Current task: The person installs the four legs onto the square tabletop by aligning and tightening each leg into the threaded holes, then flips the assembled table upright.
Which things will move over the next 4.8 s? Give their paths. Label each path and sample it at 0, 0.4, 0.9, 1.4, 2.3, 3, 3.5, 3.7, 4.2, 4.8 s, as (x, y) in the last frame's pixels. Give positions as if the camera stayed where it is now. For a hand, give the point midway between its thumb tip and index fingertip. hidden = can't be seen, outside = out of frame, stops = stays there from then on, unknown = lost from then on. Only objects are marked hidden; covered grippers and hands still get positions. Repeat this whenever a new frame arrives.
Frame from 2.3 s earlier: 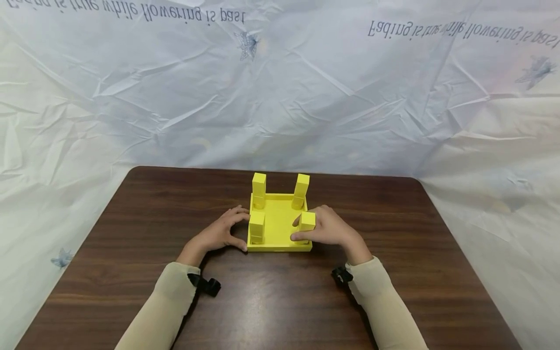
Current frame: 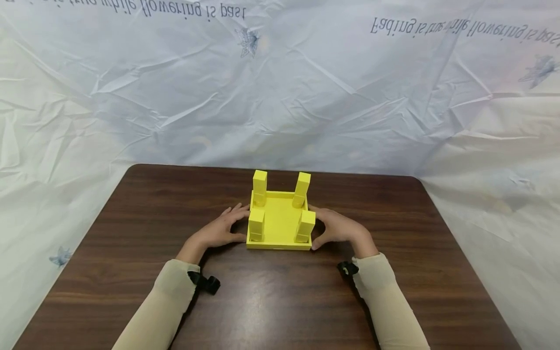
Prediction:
yellow square tabletop with legs: (279, 221) (280, 222) (280, 225) (282, 225) (285, 218) (288, 211) (288, 205) (286, 203) stops
yellow table leg: (305, 226) (306, 227) (307, 227) (309, 218) (310, 199) (312, 184) (311, 175) (310, 172) (308, 167) (306, 165)
left hand: (253, 229) (252, 232) (251, 236) (250, 233) (253, 219) (253, 210) (252, 202) (252, 199) stops
right hand: (305, 230) (305, 233) (305, 238) (309, 235) (313, 215) (319, 205) (319, 198) (318, 195) stops

